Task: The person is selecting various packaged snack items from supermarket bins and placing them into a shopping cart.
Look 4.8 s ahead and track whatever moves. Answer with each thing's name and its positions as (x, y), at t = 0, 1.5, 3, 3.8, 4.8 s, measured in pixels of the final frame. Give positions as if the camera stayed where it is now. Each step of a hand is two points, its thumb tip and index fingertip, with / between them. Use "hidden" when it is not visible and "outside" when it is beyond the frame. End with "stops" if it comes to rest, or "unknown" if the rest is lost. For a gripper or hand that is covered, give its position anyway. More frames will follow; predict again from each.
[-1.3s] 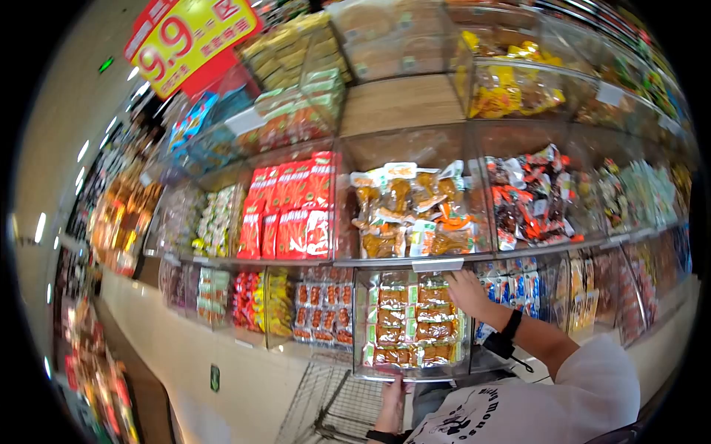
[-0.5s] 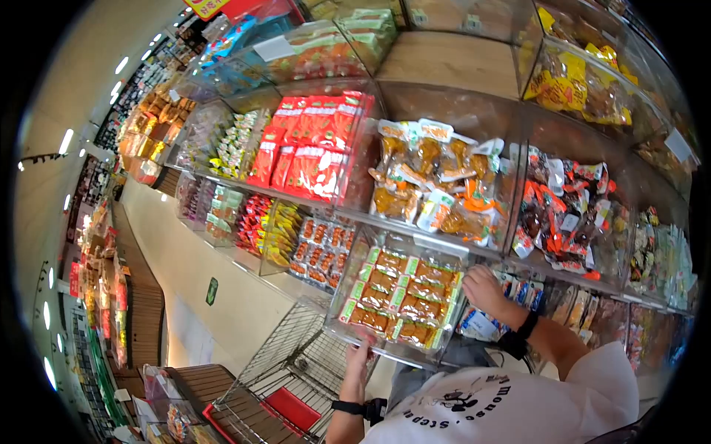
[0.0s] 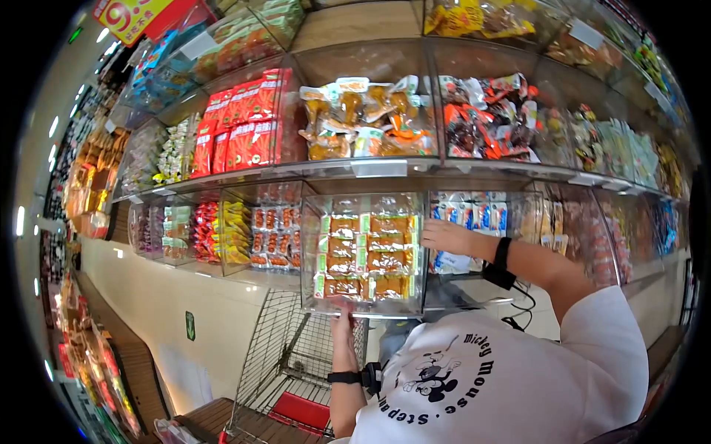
clear bin of green-edged orange snack packs: (364, 255) (366, 249) (376, 264) (353, 291) (262, 232)
left hand: (345, 304)/(346, 306) (342, 292)/(346, 295) (342, 309)/(347, 311) (339, 345)/(344, 342) (269, 351)/(274, 348)
right hand: (434, 247)/(426, 241) (410, 317)/(406, 309) (439, 250)/(433, 237) (379, 232)/(381, 226) (299, 19)/(317, 1)

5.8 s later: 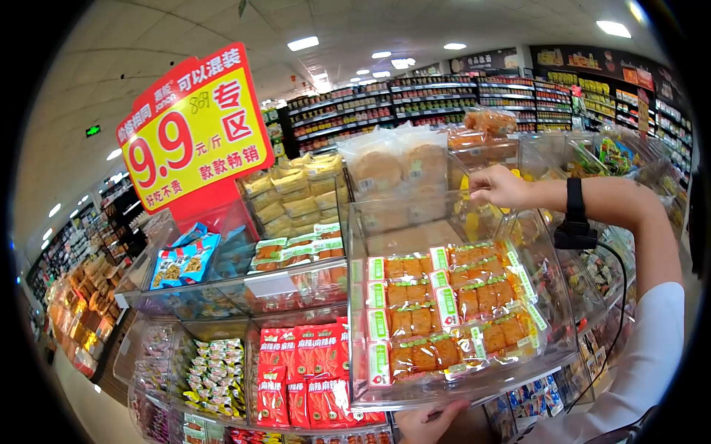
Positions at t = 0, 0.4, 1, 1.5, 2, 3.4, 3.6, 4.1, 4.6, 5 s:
clear bin of green-edged orange snack packs: (453, 305) (453, 306) (447, 296) (436, 261) (455, 248) (425, 236) stops
left hand: (454, 402)/(447, 400) (460, 404)/(454, 402) (477, 393)/(480, 385) (451, 329)/(453, 330) (441, 289)/(448, 303) (469, 318)/(470, 316) (523, 393)/(525, 387) (499, 425)/(502, 422) (521, 433)/(518, 432) (587, 419)/(581, 421)
right hand: (473, 199)/(478, 191) (466, 195)/(471, 189) (457, 187)/(460, 181) (480, 179)/(471, 169) (560, 263)/(555, 239) (524, 329)/(522, 295) unknown

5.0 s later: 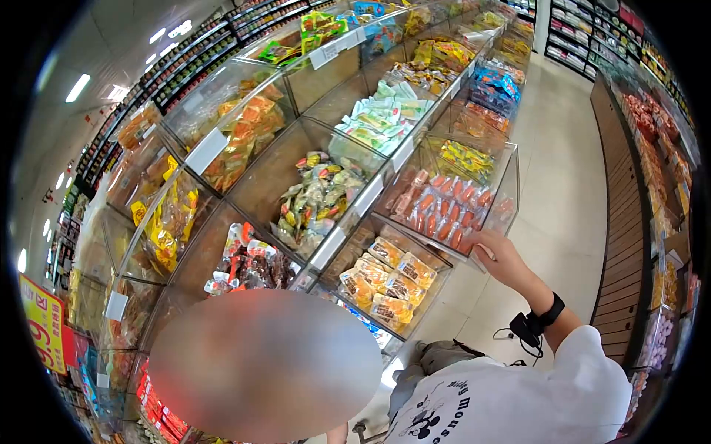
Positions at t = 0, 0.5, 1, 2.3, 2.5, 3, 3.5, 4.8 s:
clear bin of small wrapped sausages: (447, 202) (451, 209) (451, 209) (453, 201) (453, 200) (464, 201) (463, 203) (474, 207)
left hand: (341, 409)/(348, 404) (390, 404)/(392, 398) (337, 372)/(318, 359) (412, 228)/(402, 237) (416, 226)/(412, 234) (440, 234)/(436, 240) (434, 237)/(430, 246) (435, 227)/(429, 234)
right hand: (477, 249)/(470, 243) (507, 258)/(499, 250) (530, 180)/(522, 171) (479, 145)/(464, 135) (484, 150)/(467, 137) (498, 151)/(482, 140) (500, 153)/(491, 146) (526, 171)/(520, 159)

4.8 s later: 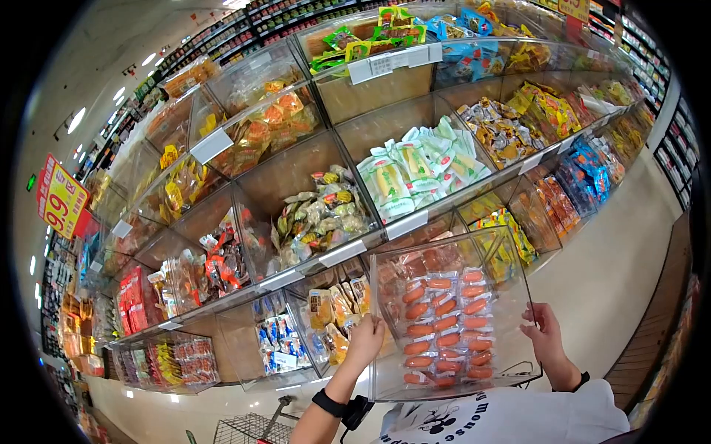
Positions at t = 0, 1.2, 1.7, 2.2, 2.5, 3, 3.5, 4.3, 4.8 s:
clear bin of small wrapped sausages: (448, 322) outside outside outside outside (167, 420) (169, 401) (148, 378) (155, 376)
left hand: (382, 323)/(376, 323) outside outside outside outside outside (188, 441)/(189, 442) (172, 421)/(173, 423) (184, 418)/(185, 420)
right hand: (524, 329)/(529, 311) outside (232, 429)/(220, 422) (201, 437)/(190, 428) (188, 436)/(178, 428) (166, 394)/(158, 389) (168, 371)/(162, 367) (152, 345)/(147, 341) (160, 341)/(154, 338)

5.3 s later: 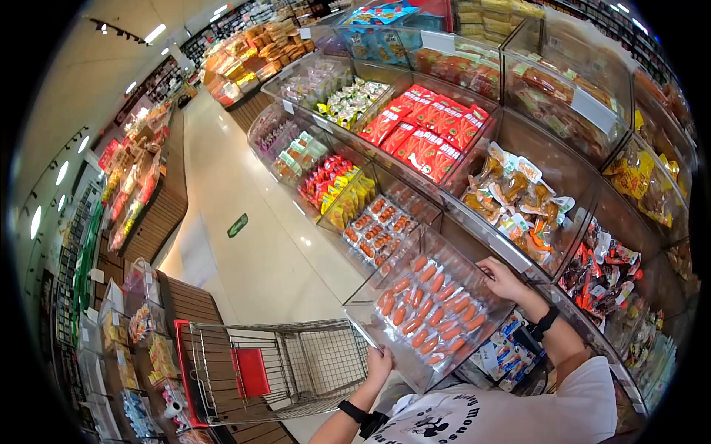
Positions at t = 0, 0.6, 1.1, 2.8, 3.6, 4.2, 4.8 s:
clear bin of small wrapped sausages: (428, 311) (428, 308) (448, 290) (441, 287) stops
white price label: (489, 359) (489, 359) (489, 359) (489, 359) (487, 353) (508, 346) (516, 354)
left hand: (387, 348)/(383, 348) (397, 344)/(400, 349) (416, 327)/(418, 329) (312, 426)/(310, 426) (360, 425)/(355, 425) (370, 430)/(365, 431) (370, 428)/(363, 429)
right hand: (487, 279)/(480, 267) (487, 304)/(482, 292) (528, 362)/(528, 343) outside/(507, 439) (493, 361)/(497, 356) (518, 358)/(514, 351) (537, 374)/(535, 362)

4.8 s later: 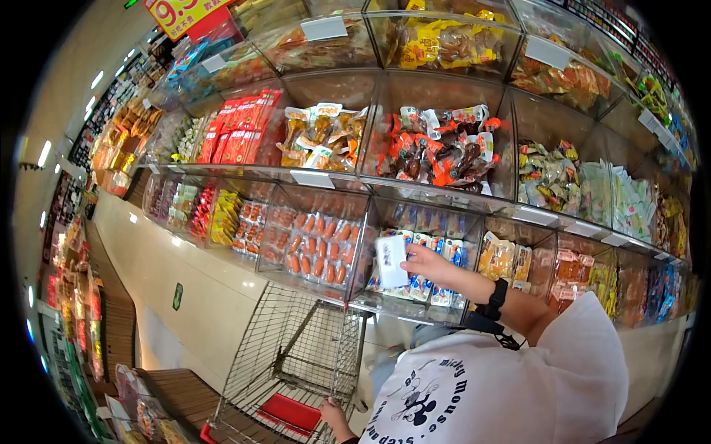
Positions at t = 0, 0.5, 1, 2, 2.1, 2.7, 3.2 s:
white price label: (391, 261) (401, 249) (352, 245) (342, 257) stops
clear bin of blue-and-white snack packs: (422, 261) (422, 261) (422, 261) (410, 263) (409, 265) (413, 264) (413, 277)
left hand: (331, 399)/(329, 403) (330, 397)/(328, 402) (329, 398)/(327, 400) (315, 399)/(315, 403) (316, 399)/(315, 403) (346, 370)/(333, 362) (374, 318)/(375, 320)
right hand: (402, 264)/(394, 255) (401, 264)/(396, 249) (346, 263)/(352, 250) (412, 327)/(416, 316) (411, 326)/(416, 316) (414, 322)/(418, 319) (414, 340)/(418, 336)

